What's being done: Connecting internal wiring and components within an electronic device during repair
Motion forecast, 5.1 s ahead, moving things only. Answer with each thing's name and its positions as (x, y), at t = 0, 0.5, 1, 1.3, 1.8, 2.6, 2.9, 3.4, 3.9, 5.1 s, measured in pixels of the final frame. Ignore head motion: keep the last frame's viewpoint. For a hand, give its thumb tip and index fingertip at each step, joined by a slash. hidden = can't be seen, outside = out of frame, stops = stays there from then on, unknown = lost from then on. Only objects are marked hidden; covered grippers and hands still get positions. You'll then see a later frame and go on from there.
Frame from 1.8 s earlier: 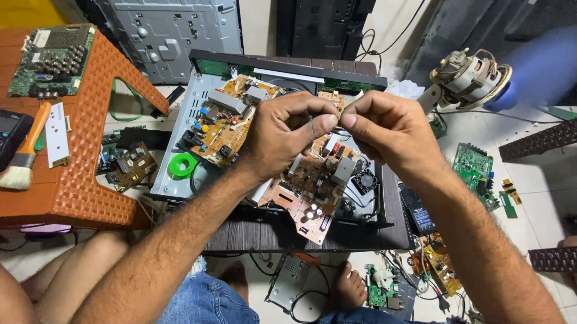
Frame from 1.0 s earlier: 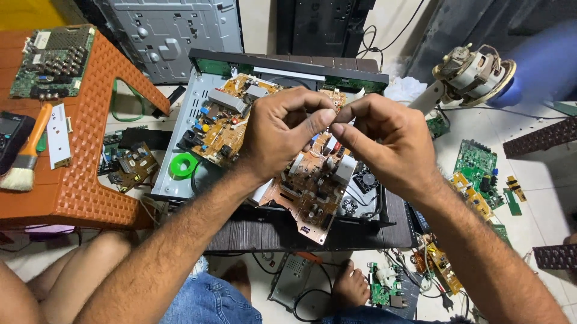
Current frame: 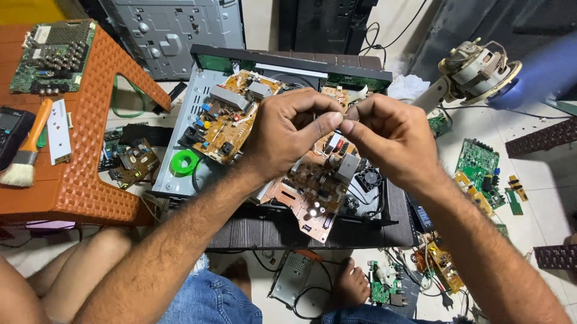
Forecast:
left hand: (341, 116)/(342, 115) (338, 126)/(349, 127) (335, 114)/(344, 111) (340, 119)/(345, 118) (340, 117)/(348, 113) (333, 118)/(342, 119) (328, 110)/(336, 113) (329, 120)/(336, 123) (332, 116)/(340, 119) (341, 130)/(343, 128)
right hand: (340, 125)/(345, 129) (362, 114)/(360, 113) (343, 123)/(339, 124) (352, 125)/(359, 128) (347, 115)/(342, 116) (342, 118)/(339, 120) (334, 127)/(334, 127) (343, 120)/(337, 123) (348, 116)/(345, 121) (349, 117)/(348, 125)

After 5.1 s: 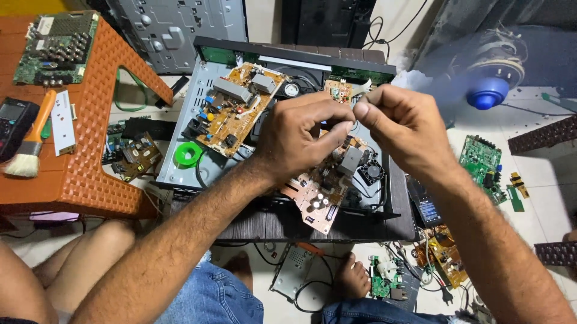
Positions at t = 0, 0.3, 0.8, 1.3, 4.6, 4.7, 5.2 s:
thin wire: (353, 115) (351, 111) (349, 115) (356, 106) (333, 152) stops
left hand: (350, 123)/(352, 120) (346, 112)/(352, 109) (344, 107)/(346, 109) (351, 108)/(352, 104) (326, 155)/(330, 147) (330, 154)/(331, 141) (331, 146)/(328, 146)
right hand: (357, 109)/(356, 118) (353, 112)/(352, 125) (349, 118)/(356, 108) (365, 102)/(366, 113) (387, 165)/(384, 153) (347, 163)/(350, 146) (337, 150)/(340, 154)

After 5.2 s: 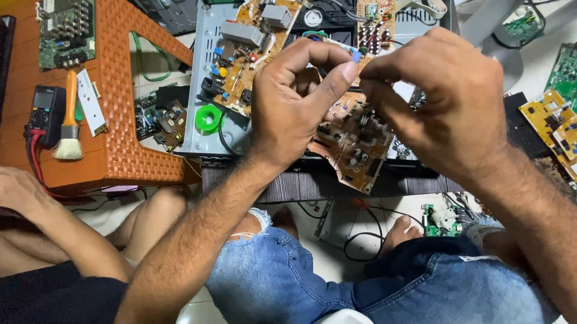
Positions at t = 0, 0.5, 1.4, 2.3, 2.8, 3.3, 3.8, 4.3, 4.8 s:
thin wire: (359, 72) (364, 83) (348, 59) (332, 51) (316, 38) (352, 69) (350, 84) (351, 83) (353, 73)
left hand: (352, 68)/(348, 69) (353, 71)/(355, 75) (342, 58)/(339, 63) (325, 51)/(326, 54) (308, 38)/(310, 43) (348, 71)/(350, 72) (344, 89)/(346, 78) (341, 92)/(345, 82) (337, 80)/(344, 80)
right hand: (364, 75)/(368, 79) (379, 89)/(378, 85) (414, 106)/(431, 99) unknown

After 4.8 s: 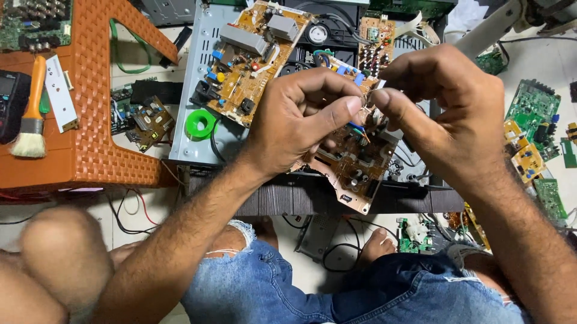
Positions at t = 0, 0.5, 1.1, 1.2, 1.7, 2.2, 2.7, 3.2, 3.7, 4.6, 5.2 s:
thin wire: (370, 97) (371, 94) (373, 92) (373, 91) (369, 105) (373, 109) (365, 107) (364, 107) (375, 110) (374, 109) (370, 105)
left hand: (357, 104)/(361, 103) (360, 103)/(364, 92) (370, 99)/(370, 91) (365, 97)/(369, 88) (362, 102)/(367, 103) (365, 114)/(370, 109) (361, 101)/(364, 92) (364, 109)/(366, 107) (371, 121)/(376, 115) (368, 116)/(375, 111) (360, 111)/(374, 103)
right hand: (374, 91)/(389, 76) (381, 85)/(387, 89) (369, 97)/(376, 92) (369, 99)/(375, 95) (368, 104)/(381, 106) (379, 104)/(381, 105) (366, 113)/(375, 114) (360, 115)/(359, 122) (374, 90)/(387, 96) (370, 93)/(378, 104) (374, 99)/(390, 114)

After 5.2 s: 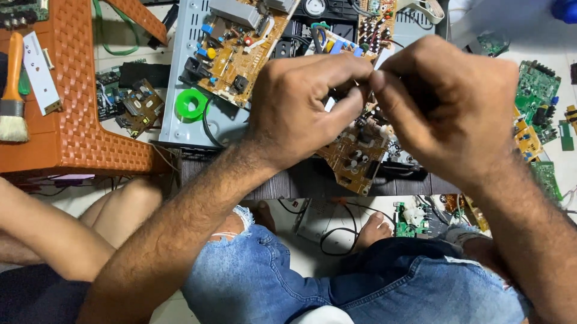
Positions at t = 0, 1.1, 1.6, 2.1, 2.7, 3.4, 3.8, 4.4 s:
thin wire: (371, 79) (375, 88) (367, 88) (367, 74) (377, 87) (372, 87) (369, 74) (377, 93)
left hand: (360, 86)/(375, 76) (371, 96)/(375, 85) (367, 84)/(364, 88) (367, 76)/(364, 81) (373, 96)/(373, 91) (365, 92)/(373, 87) (370, 81)/(372, 75) (376, 103)/(369, 107)
right hand: (375, 72)/(391, 89) (371, 70)/(372, 85) (369, 100)/(383, 102) (361, 79)/(369, 96) (375, 61)/(385, 81) (375, 79)/(388, 95) (367, 76)/(362, 89) (377, 68)/(383, 86)

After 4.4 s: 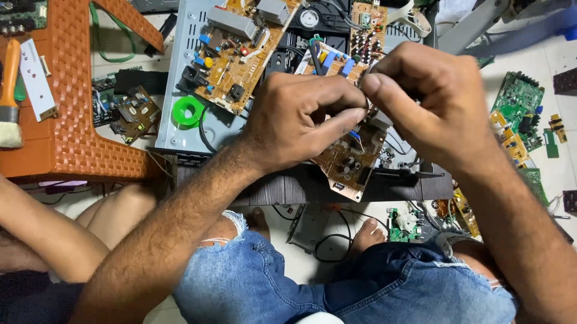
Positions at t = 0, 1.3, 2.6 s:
thin wire: (366, 101) (359, 70) (361, 82)
left hand: (365, 111)/(359, 115) (361, 69)/(358, 72) (356, 88)/(357, 94)
right hand: (366, 77)/(372, 94) (355, 74)/(355, 76) (368, 71)/(373, 91)

